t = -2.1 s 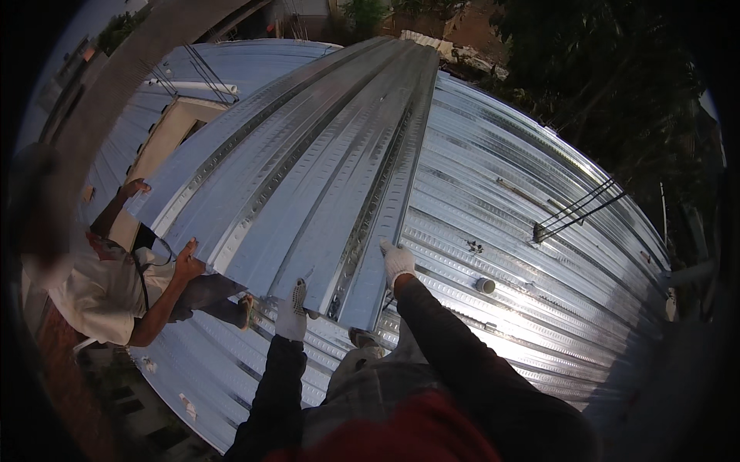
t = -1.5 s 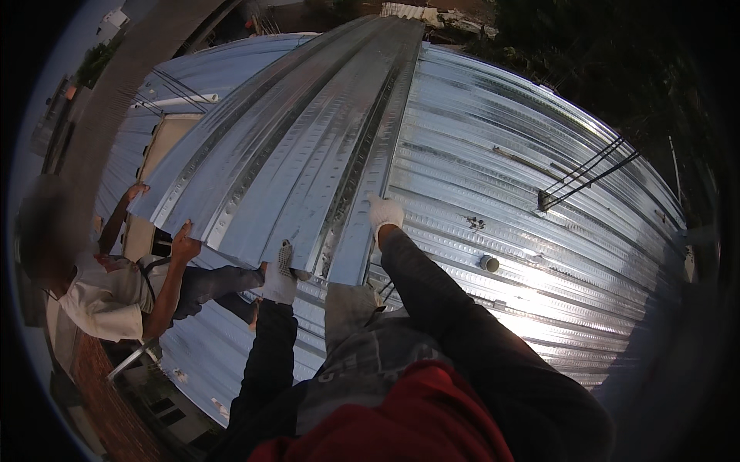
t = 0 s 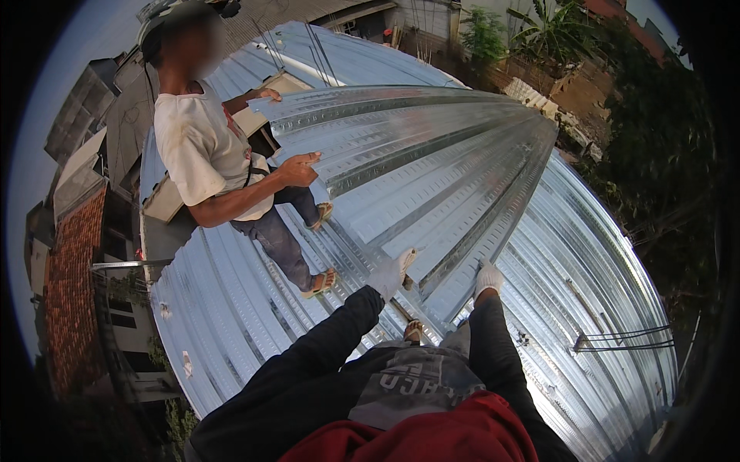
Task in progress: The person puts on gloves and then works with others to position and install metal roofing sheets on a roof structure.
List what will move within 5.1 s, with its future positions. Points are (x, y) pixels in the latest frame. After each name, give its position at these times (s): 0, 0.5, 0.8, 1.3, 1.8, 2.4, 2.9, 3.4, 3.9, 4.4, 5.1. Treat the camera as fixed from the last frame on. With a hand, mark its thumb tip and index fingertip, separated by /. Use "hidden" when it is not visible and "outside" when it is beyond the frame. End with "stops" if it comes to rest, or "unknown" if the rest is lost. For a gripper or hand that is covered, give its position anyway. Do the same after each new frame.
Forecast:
long corrugated metal sheet: (434, 173) (470, 162) (482, 168) (469, 172) (469, 164) (505, 146) (516, 124) (505, 108) (509, 94) (516, 83) (524, 75)
left hand: (403, 270)/(408, 252) (434, 227)/(428, 224) (438, 218)/(444, 231) (443, 214)/(446, 223) (443, 223)/(447, 212) (480, 174)/(482, 182) (502, 158)/(497, 166) (488, 148)/(490, 136) (492, 123)/(495, 113) (534, 87)/(538, 78) (539, 110)/(540, 105)
right hand: (481, 256)/(478, 268) (490, 237)/(488, 244) (494, 233)/(493, 244) (492, 226)/(491, 234) (509, 223)/(505, 232) (511, 196)/(507, 206) (525, 186)/(521, 194) (527, 166)/(521, 177) (532, 148)/(526, 152) (538, 126)/(532, 131) (540, 119)/(536, 120)

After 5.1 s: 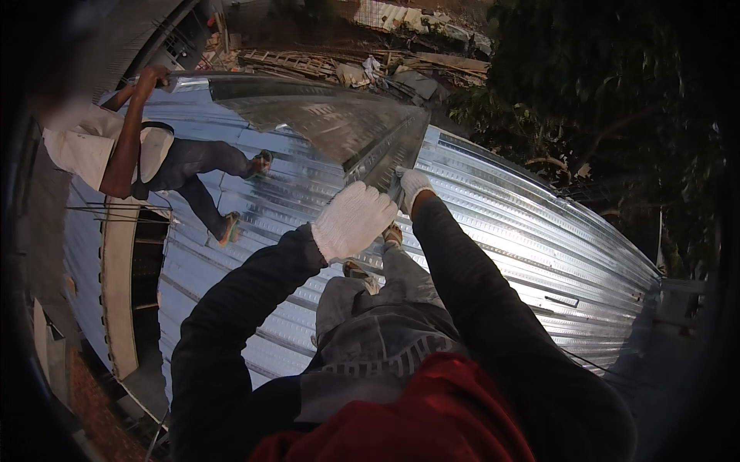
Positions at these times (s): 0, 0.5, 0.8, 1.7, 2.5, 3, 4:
long corrugated metal sheet: (341, 121) (321, 125) (338, 108) (349, 110) (391, 107) (411, 94) (406, 59)
left hand: (378, 228)/(376, 217) (365, 209)/(373, 196) (325, 138)/(333, 125) (378, 204)/(374, 194) (378, 177)/(382, 166) (414, 132)/(417, 122) (416, 77)/(414, 71)
right hand: (394, 169)/(387, 174) (384, 163)/(376, 164) (387, 155)/(379, 153) (390, 157)/(381, 164) (385, 173)/(390, 155) (405, 132)/(409, 123) (407, 102)/(411, 93)

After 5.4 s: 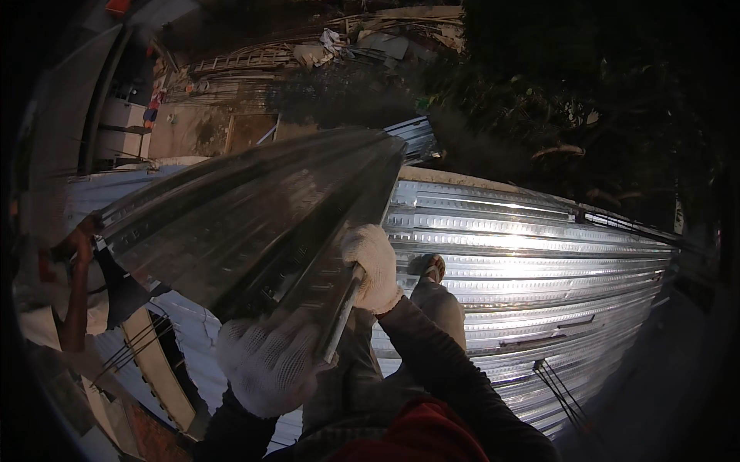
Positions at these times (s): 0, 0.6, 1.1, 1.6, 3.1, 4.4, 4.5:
long corrugated metal sheet: (272, 208) (279, 202) (294, 195) (310, 178) (314, 177) (350, 155) (350, 155)
left hand: (315, 350)/(312, 331) (358, 267)/(356, 253) (389, 211)/(386, 205) (387, 194)/(387, 188) (385, 194)/(384, 186) (411, 230)/(408, 202) (402, 233)/(399, 205)
right hand: (342, 267)/(353, 262) (370, 239)/(372, 221) (389, 202)/(391, 190) (389, 187)/(392, 180) (389, 183)/(391, 178) (475, 128)/(471, 119) (477, 119)/(473, 110)

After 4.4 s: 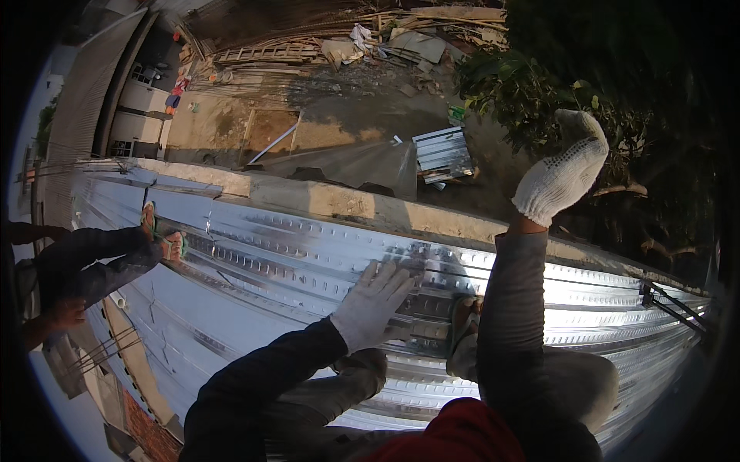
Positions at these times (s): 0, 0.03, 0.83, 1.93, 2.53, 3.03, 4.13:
left hand: (407, 331)/(411, 279) (388, 336)/(391, 283) outside outside outside outside unknown
right hand: (588, 145)/(574, 120) (603, 123)/(587, 96) outside unknown

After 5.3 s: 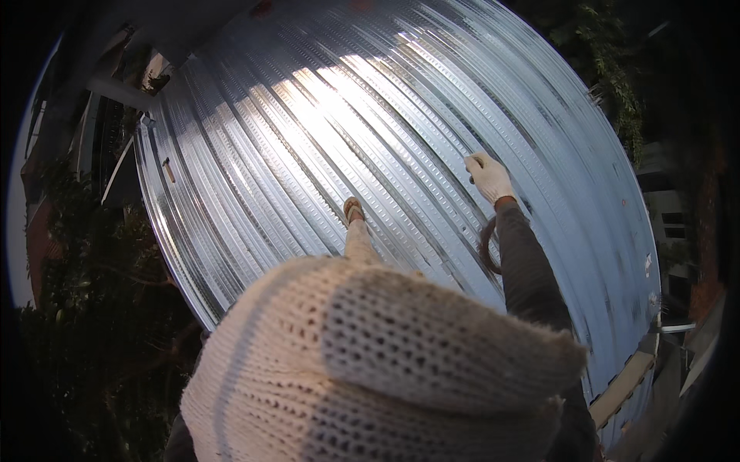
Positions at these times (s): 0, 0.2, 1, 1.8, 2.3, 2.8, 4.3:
long corrugated metal sheet: hidden hidden (527, 206) (527, 206) (527, 206) (527, 206) (456, 100)
left hand: (450, 459)/(489, 441) (332, 251)/(393, 234) (374, 50)/(373, 54) (302, 19)/(301, 25) outside outside outside/(391, 2)
right hand: (468, 163)/(470, 164) (442, 201)/(448, 206) (428, 214)/(424, 228) (395, 120)/(387, 131) (418, 59)/(418, 72) (395, 62)/(388, 73) (417, 86)/(413, 93)

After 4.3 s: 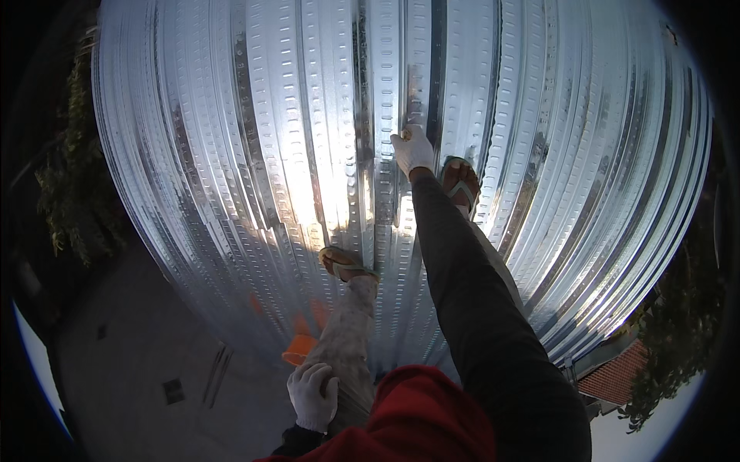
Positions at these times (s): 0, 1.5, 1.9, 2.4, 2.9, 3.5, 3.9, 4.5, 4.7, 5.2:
long corrugated metal sheet: (335, 58) hidden hidden hidden (46, 221) (166, 161) (167, 80) hidden hidden hidden
left hand: (335, 381)/(329, 372) (207, 364)/(231, 341) (205, 315)/(217, 310) (177, 359)/(195, 340) (218, 318)/(223, 323) (181, 228)/(194, 223) (170, 228)/(177, 225) (87, 245)/(89, 248) (73, 248)/(74, 247) (51, 245)/(54, 240)
right hand: (393, 138)/(407, 131) (165, 387)/(178, 376) (176, 448)/(187, 444) (188, 435)/(209, 423) (228, 424)/(242, 417) outside/(316, 460) (361, 452)/(366, 448) (280, 454)/(286, 459) outside outside

